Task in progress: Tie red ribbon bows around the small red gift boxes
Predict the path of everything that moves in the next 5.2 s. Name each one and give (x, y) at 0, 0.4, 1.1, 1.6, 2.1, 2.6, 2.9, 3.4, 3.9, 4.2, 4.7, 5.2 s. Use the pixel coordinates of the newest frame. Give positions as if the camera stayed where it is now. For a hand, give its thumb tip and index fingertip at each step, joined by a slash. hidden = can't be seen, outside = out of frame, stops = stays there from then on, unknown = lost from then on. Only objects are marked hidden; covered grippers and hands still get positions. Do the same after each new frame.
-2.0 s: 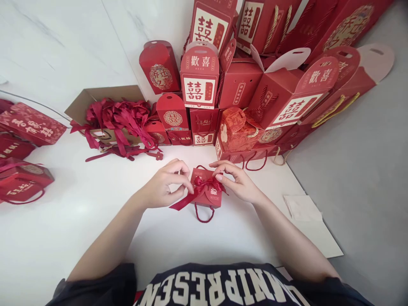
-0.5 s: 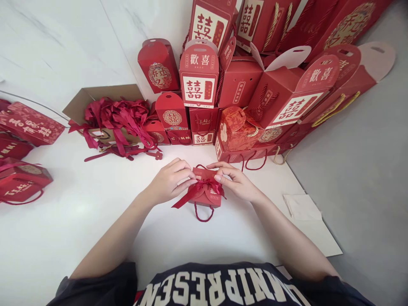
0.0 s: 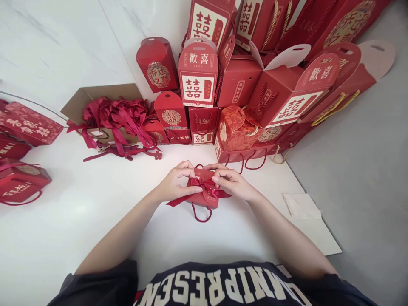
red satin ribbon bow: (205, 185) (204, 186) (204, 186) (205, 185) (205, 185) (204, 186) (195, 190) (206, 186) (207, 185) (202, 187) (204, 186) (204, 184)
left hand: (201, 187)/(193, 184) (201, 191)/(190, 185) (194, 188)/(184, 189) (193, 184)/(186, 191) (195, 179)/(180, 189) (195, 189)/(185, 187) (194, 180)/(186, 189) (204, 186)/(187, 188) (206, 187)/(187, 188) (204, 194)/(185, 193) (201, 196)/(187, 194) (197, 181)/(183, 189)
right hand: (213, 178)/(217, 188) (214, 177)/(217, 188) (215, 177)/(218, 187) (220, 170)/(217, 171) (221, 185)/(229, 196) (236, 198)/(230, 197) (201, 208)/(201, 206) (189, 220)/(184, 220) (221, 261)/(213, 260) (207, 181)/(209, 181) (209, 180)/(216, 185) (213, 175)/(220, 185)

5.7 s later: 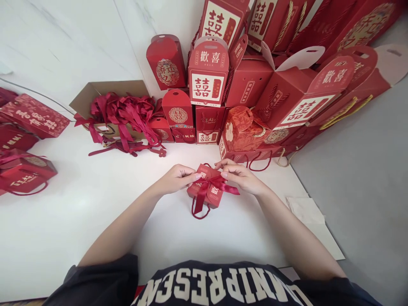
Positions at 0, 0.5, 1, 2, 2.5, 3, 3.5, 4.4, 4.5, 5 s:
left hand: (202, 177)/(187, 186) (203, 176)/(188, 185) (203, 177)/(186, 182) (212, 184)/(191, 182) (212, 189)/(195, 189) (210, 191)/(198, 188) (214, 179)/(194, 185) (215, 188)/(194, 186) (214, 188)/(196, 187) (206, 178)/(191, 184)
right hand: (222, 174)/(224, 181) (229, 184)/(240, 194) (230, 190)/(244, 200) (200, 211)/(193, 212) (224, 190)/(220, 180) (222, 192)/(219, 174) (235, 182)/(228, 171) (223, 168)/(226, 174) (224, 168)/(225, 172) (214, 182)/(211, 179)

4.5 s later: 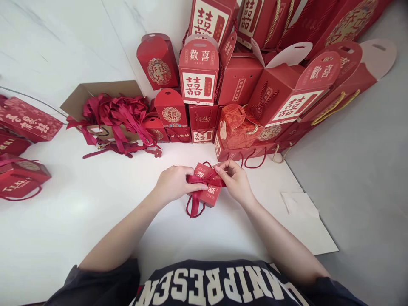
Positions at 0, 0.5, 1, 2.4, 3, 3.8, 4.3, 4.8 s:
left hand: (209, 187)/(191, 186) (201, 178)/(186, 184) (204, 178)/(191, 185) (210, 184)/(191, 185) (209, 177)/(190, 184) (208, 174)/(190, 181) (208, 177)/(186, 177) (202, 192)/(188, 186)
right hand: (218, 166)/(220, 170) (208, 181)/(206, 178) (206, 197)/(205, 187) (224, 189)/(215, 182) (220, 181)/(215, 167) (235, 168)/(232, 165) (234, 181)/(238, 174) (215, 169)/(216, 172)

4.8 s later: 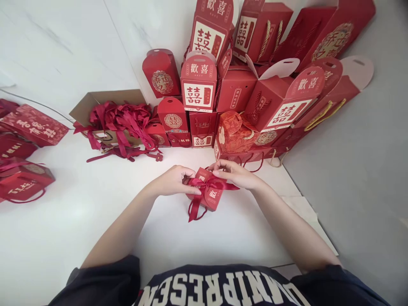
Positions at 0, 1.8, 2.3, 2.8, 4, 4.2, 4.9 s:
red double-happiness gift box with cord handles: (207, 190) (197, 197) (68, 194) (14, 207) stops
red satin ribbon bow: (207, 184) (199, 200) (55, 182) outside stops
small red gift box with gold emblem: (173, 117) (173, 117) (173, 117) (173, 117) (192, 172) (195, 179) (197, 184)
left hand: (202, 193)/(189, 188) (202, 213)/(192, 172) (75, 180)/(54, 185) unknown
right hand: (214, 171)/(215, 175) (225, 176)/(220, 183) (224, 178)/(221, 184) (225, 172)/(223, 174) (229, 157)/(228, 161) (212, 177)/(210, 181) (203, 192)/(200, 192)

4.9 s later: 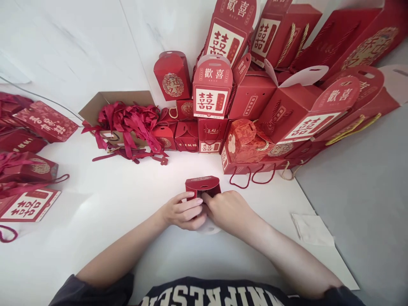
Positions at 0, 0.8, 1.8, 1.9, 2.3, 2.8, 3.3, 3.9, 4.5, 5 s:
small red gift box with gold emblem: (203, 194) (206, 189) (200, 186) stops
long red satin ribbon: hidden hidden hidden hidden (149, 150) (174, 179) (201, 187) (199, 193) (227, 201) (199, 203)
left hand: (199, 214)/(202, 224) (199, 209)/(196, 210) (171, 164)/(170, 156) (159, 154)/(157, 148) (155, 151)/(153, 152) (175, 170)/(180, 165) (213, 192)/(204, 177) (214, 182)/(216, 188) (224, 215)/(222, 226) (215, 191)/(221, 197)
right hand: (210, 204)/(206, 203) (223, 189)/(214, 190) (214, 176)/(206, 174) (218, 174)/(211, 172) (224, 174)/(219, 174) (218, 181)/(210, 186) (219, 173)/(212, 172) (216, 173)/(203, 169) (287, 132)/(280, 133) (256, 191)/(244, 210)

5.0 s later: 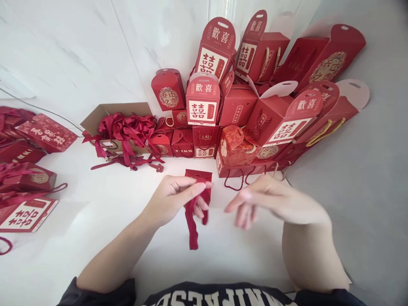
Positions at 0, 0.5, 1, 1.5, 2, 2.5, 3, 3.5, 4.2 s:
long red satin ribbon: (193, 201) (216, 203) (227, 216) (219, 234) (218, 235) (218, 236) (218, 236) (217, 237) (210, 225)
left hand: (207, 189)/(213, 196) (217, 212)/(219, 226) (204, 204)/(202, 200) (203, 192)/(199, 191) (195, 184)/(203, 187) (201, 184)/(204, 189) (203, 187)/(203, 193) (193, 170)/(193, 173) (186, 178)/(186, 179)
right hand: (241, 186)/(232, 205) (237, 153)/(229, 153) (251, 149)/(241, 150) (216, 184)/(210, 162) (209, 187)/(205, 164) (210, 186)/(201, 167) (207, 187)/(199, 169) (202, 177)/(198, 166) (194, 171)/(193, 179)

